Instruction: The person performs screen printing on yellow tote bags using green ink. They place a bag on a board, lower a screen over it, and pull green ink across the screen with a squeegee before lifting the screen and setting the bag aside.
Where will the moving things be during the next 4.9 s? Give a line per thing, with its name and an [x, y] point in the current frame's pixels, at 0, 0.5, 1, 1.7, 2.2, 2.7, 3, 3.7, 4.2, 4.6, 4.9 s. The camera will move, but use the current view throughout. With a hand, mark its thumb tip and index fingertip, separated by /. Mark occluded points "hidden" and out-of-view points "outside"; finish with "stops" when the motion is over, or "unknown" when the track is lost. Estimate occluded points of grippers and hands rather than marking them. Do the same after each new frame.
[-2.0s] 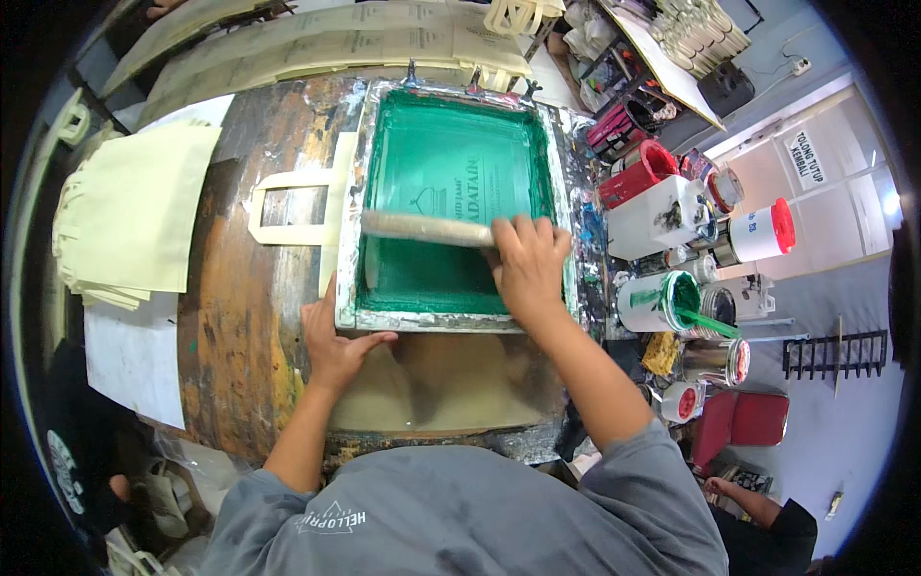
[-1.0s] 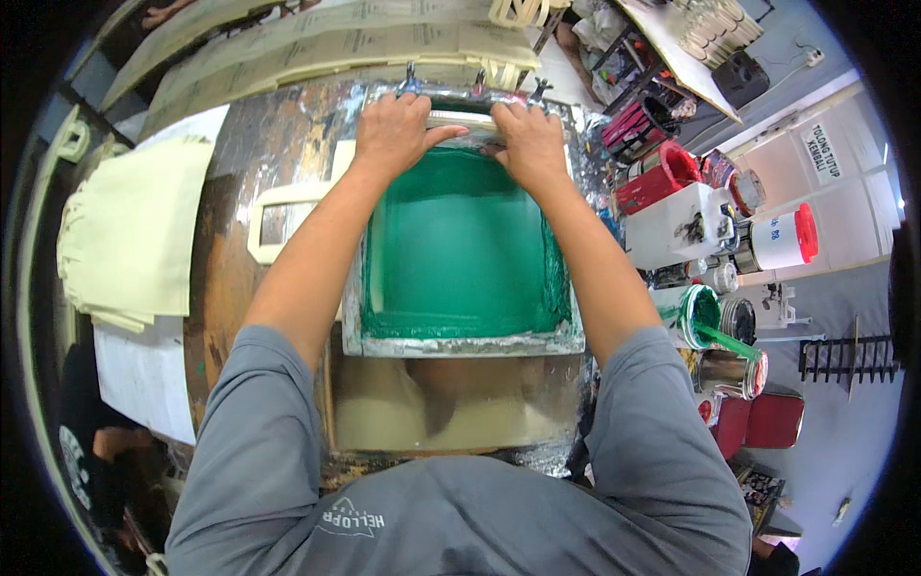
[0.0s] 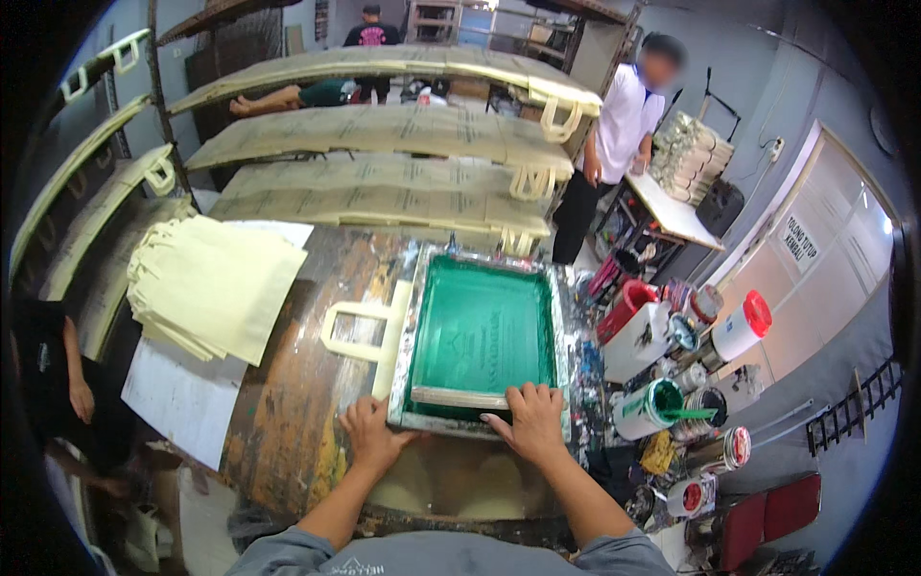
wooden squeegee: [478, 400] [507, 268] [518, 235] [509, 234] [501, 214] [513, 200] [524, 193] [508, 229] [519, 223] [509, 257] [493, 366]
screen printing frame with green mesh: [482, 338] [494, 280] [513, 272] [515, 274] [487, 253] [502, 246] [500, 238] [497, 266] [521, 264] [497, 291] [484, 338]
yellow tote bag: [391, 340] [471, 360] [409, 340] [265, 437] [216, 501] [216, 501] [216, 501] hidden hidden hidden hidden
yellow tote bag: [223, 285] [223, 285] [223, 285] [223, 285] [223, 285] [223, 285] [223, 285] [410, 346] [475, 351] [395, 339] [395, 339]
left hand: [422, 439]/[383, 395] [403, 374]/[367, 346] [303, 337]/[298, 338] [176, 388]/[171, 376] [659, 494]/[678, 473] [687, 450]/[684, 442] [316, 330]/[310, 310] [486, 409]/[466, 365] [542, 441]/[523, 383] [443, 335]/[415, 303] [429, 423]/[391, 375]
right hand: [490, 420]/[512, 402] [530, 281]/[565, 282] [531, 233]/[562, 240] [527, 238]/[557, 241] [539, 223]/[567, 221] [564, 199]/[584, 194] [562, 196]/[588, 206] [529, 222]/[568, 233] [536, 212]/[571, 231] [523, 274]/[561, 263] [520, 392]/[534, 360]

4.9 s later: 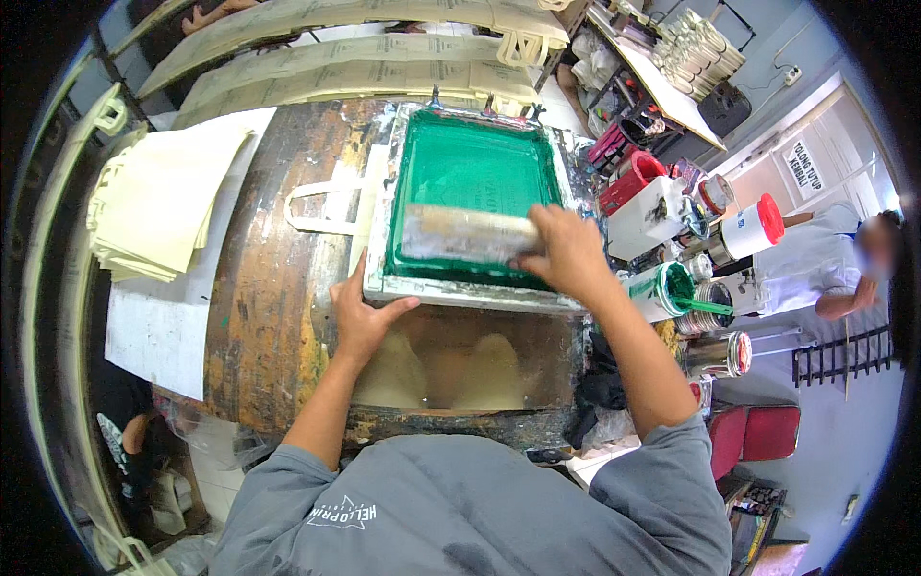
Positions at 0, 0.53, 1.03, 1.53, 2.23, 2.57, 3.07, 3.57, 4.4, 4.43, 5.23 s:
wooden squeegee: [486, 233] [474, 169] [476, 130] [471, 213] [468, 270] [487, 132] [499, 67] [506, 74] [504, 80] [505, 79] [509, 87]
screen printing frame with green mesh: [475, 202] [471, 219] [475, 212] [475, 212] [473, 199] [467, 154] [480, 107] [478, 110] [480, 119] stops
yellow tote bag: [371, 216] [371, 216] [371, 216] [371, 216] [371, 216] [371, 216] [457, 196] [227, 317] [134, 439] stops
left hand: [416, 303]/[370, 252] [413, 325]/[365, 267] [478, 141]/[449, 106] [476, 224]/[428, 207] [393, 312]/[364, 274] [385, 216]/[343, 182] [377, 229]/[361, 213] [148, 391]/[143, 383] [161, 246]/[154, 263] [165, 245]/[158, 263] [173, 226]/[155, 229]
right hand: [518, 264]/[533, 226] [500, 188]/[509, 167] [498, 153]/[503, 125] [500, 235]/[504, 207] [486, 300]/[513, 271] [528, 159]/[580, 159] [540, 76]/[582, 95] [555, 87]/[585, 87] [567, 87]/[598, 94] [567, 89]/[599, 96] [562, 99]/[591, 99]

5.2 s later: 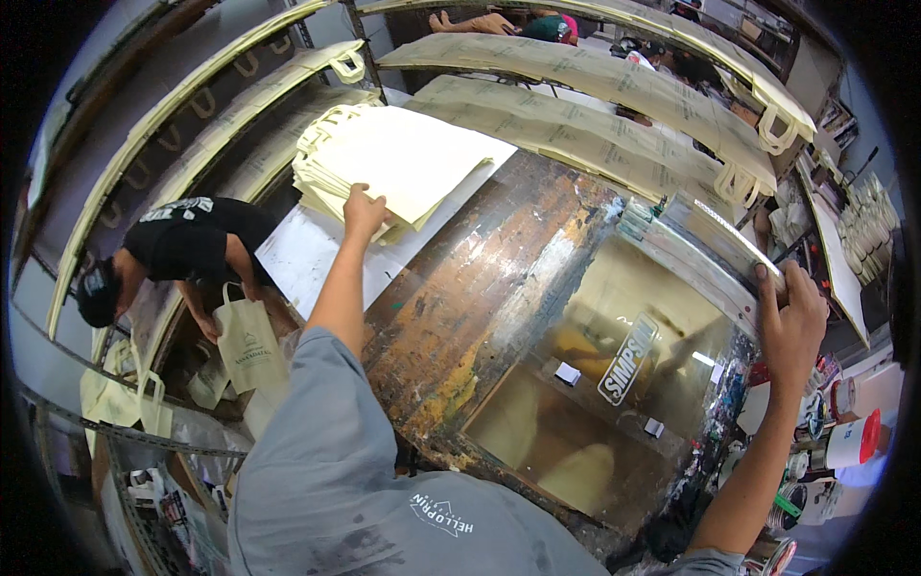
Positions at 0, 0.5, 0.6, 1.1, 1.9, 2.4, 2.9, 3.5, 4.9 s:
screen printing frame with green mesh: [698, 264] [705, 263] [704, 259] [704, 263] [700, 259] [704, 256] [715, 282] [711, 266] [704, 264]
yellow tote bag: [406, 161] [404, 156] [404, 156] [403, 156] [400, 157] [433, 159] [625, 313] [634, 333] [637, 338]
small bunch of yellow tote bags: hidden hidden hidden [399, 166] [398, 170] [429, 167] [616, 317] [627, 337] [630, 341]
left hand: [388, 199]/[368, 190] [460, 201]/[440, 170] [465, 190]/[446, 161] [454, 180]/[431, 161] [393, 204]/[402, 192] [429, 188]/[446, 174] [629, 375]/[648, 368] [670, 265]/[667, 236] [646, 310]/[649, 262]
right hand: [766, 273]/[786, 279] [770, 265]/[790, 279] [770, 267]/[790, 278] [775, 268]/[793, 275] [781, 267]/[797, 286] [773, 256]/[792, 277] [752, 261]/[777, 274] [753, 252]/[780, 270] [757, 235]/[773, 281]

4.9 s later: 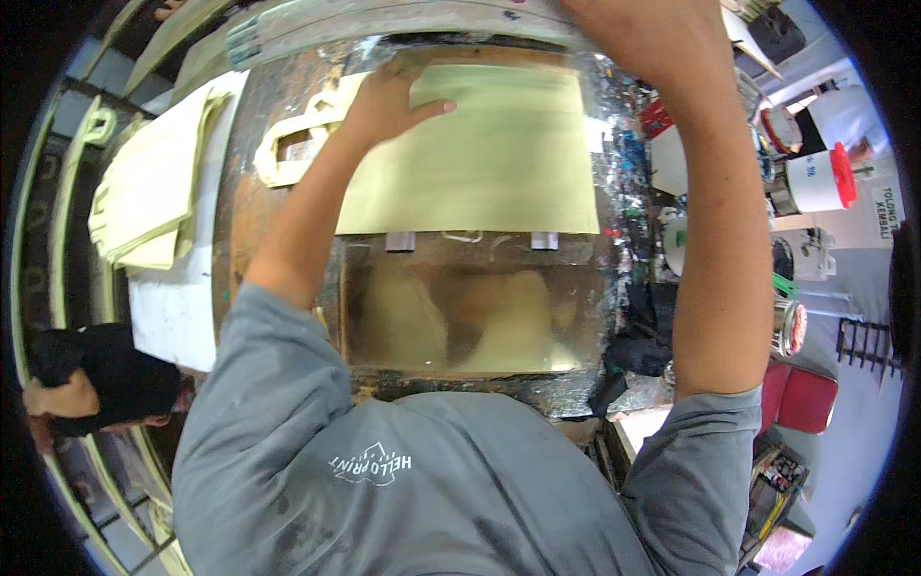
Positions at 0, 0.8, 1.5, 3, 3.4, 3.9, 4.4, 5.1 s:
wooden squeegee: hidden [476, 199] [477, 42] [471, 121] [462, 183] [461, 204] outside outside
screen printing frame with green mesh: [417, 20] [467, 133] [477, 139] [478, 137] [478, 137] [474, 111] [447, 7] [484, 10]
yellow tote bag: [468, 151] [336, 141] [336, 141] [336, 141] [336, 141] [336, 141] [479, 123] [244, 167]
small bunch of yellow tote bags: [465, 158] [332, 170] stops
left hand: [454, 117]/[433, 67] [407, 258]/[355, 208] [394, 259]/[342, 202] [462, 131]/[412, 120] [453, 209]/[409, 172] [367, 233]/[330, 195] [379, 206]/[347, 200] [141, 202]/[127, 205]
right hand: outside [523, 223]/[537, 185] [516, 61]/[520, 31] [506, 144]/[518, 112] [503, 207]/[518, 178] [483, 215]/[541, 186] outside outside

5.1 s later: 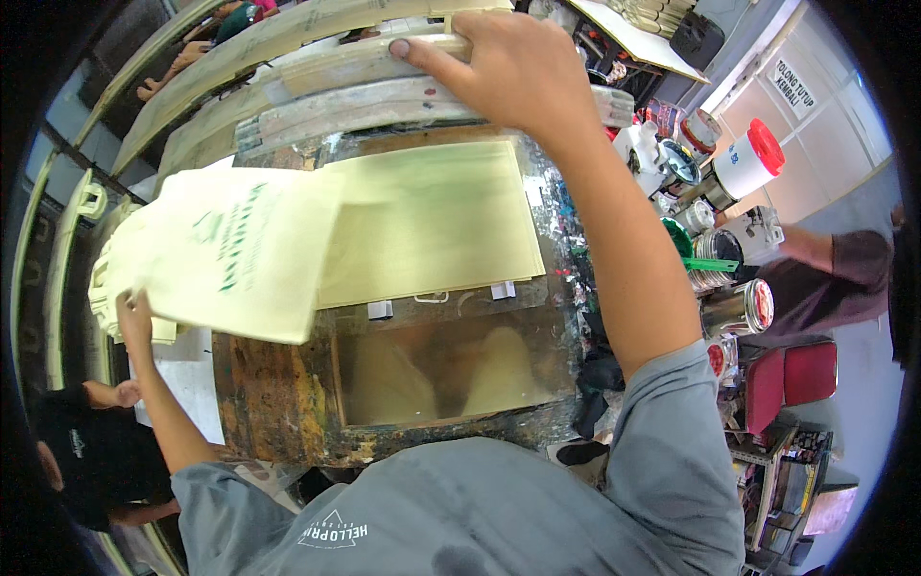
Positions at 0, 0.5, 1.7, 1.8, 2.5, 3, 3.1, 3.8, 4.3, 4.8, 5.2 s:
wooden squeegee: [403, 65] hidden [433, 232] [426, 207] [408, 127] [417, 138] [419, 150] [428, 252] [429, 273] [397, 83] [383, 64]
screen printing frame with green mesh: [417, 109] [388, 108] [430, 211] [428, 211] [422, 214] [422, 214] [422, 214] [422, 214] [422, 196] [400, 143] [390, 121]
yellow tote bag: [237, 252] [183, 517] [183, 517] [183, 517] hidden hidden hidden hidden hidden hidden hidden
yellow tote bag: [429, 219] [422, 223] [322, 212] [322, 212] [322, 212] [322, 212] [322, 212] [322, 212] [322, 212] [430, 222] [407, 208]
left hand: [145, 278]/[130, 280] [486, 327]/[466, 269] [398, 338]/[340, 291] [398, 338]/[339, 290] [410, 144]/[373, 114] [410, 140]/[374, 143] [411, 153]/[375, 156] [427, 280]/[387, 245] [368, 317]/[326, 284] [364, 283]/[325, 275] [353, 261]/[342, 259]
right hand: [400, 52]/[483, 65] [396, 40]/[465, 56] [472, 243]/[472, 219] [465, 219]/[466, 195] [446, 140]/[437, 112] [440, 150]/[445, 116] [443, 162]/[450, 129] [464, 273]/[471, 243] [444, 296]/[477, 254] [419, 74]/[493, 74] [423, 55]/[490, 58]

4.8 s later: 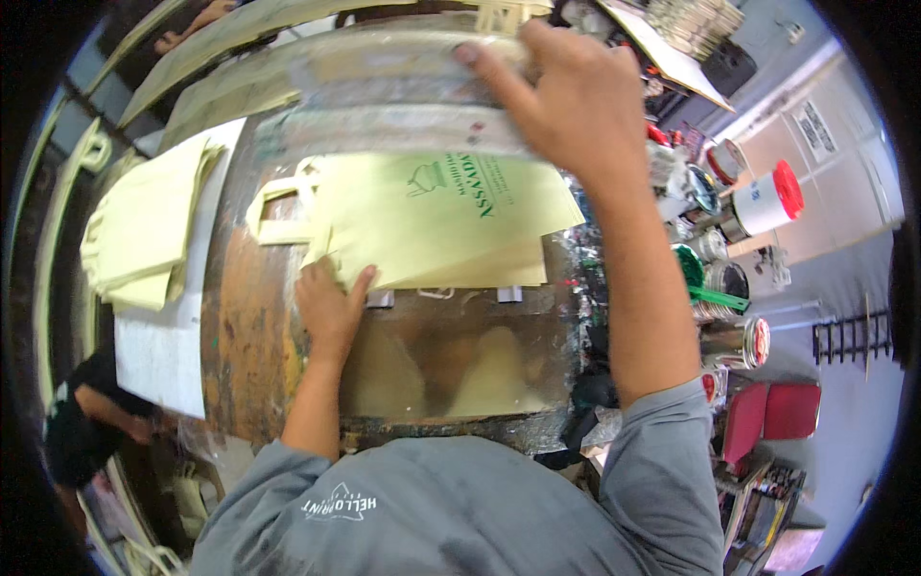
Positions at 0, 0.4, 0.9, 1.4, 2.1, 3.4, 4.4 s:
wooden squeegee: [439, 65] [426, 43] [434, 45] [422, 38] [425, 21] [445, 166] [448, 117]
screen printing frame with green mesh: [432, 130] [426, 104] [426, 109] [429, 96] [420, 80] [453, 205] [450, 220]
yellow tote bag: [443, 213] [423, 196] [220, 214] [199, 267] [199, 267] hidden hidden
small bunch of yellow tote bags: [460, 265] [460, 265] [460, 265] [432, 211] [433, 213] [335, 216] [335, 216]
left hand: [367, 268]/[327, 254] [358, 243]/[347, 240] [121, 269]/[118, 267] [482, 334]/[468, 262] [500, 323]/[481, 258] [395, 329]/[342, 279] [445, 119]/[407, 113]
right hand: [466, 59]/[542, 74] [474, 40]/[541, 56] [473, 37]/[539, 50] [452, 11]/[532, 52] [468, 1]/[538, 36] [479, 184]/[487, 160] [469, 137]/[480, 109]

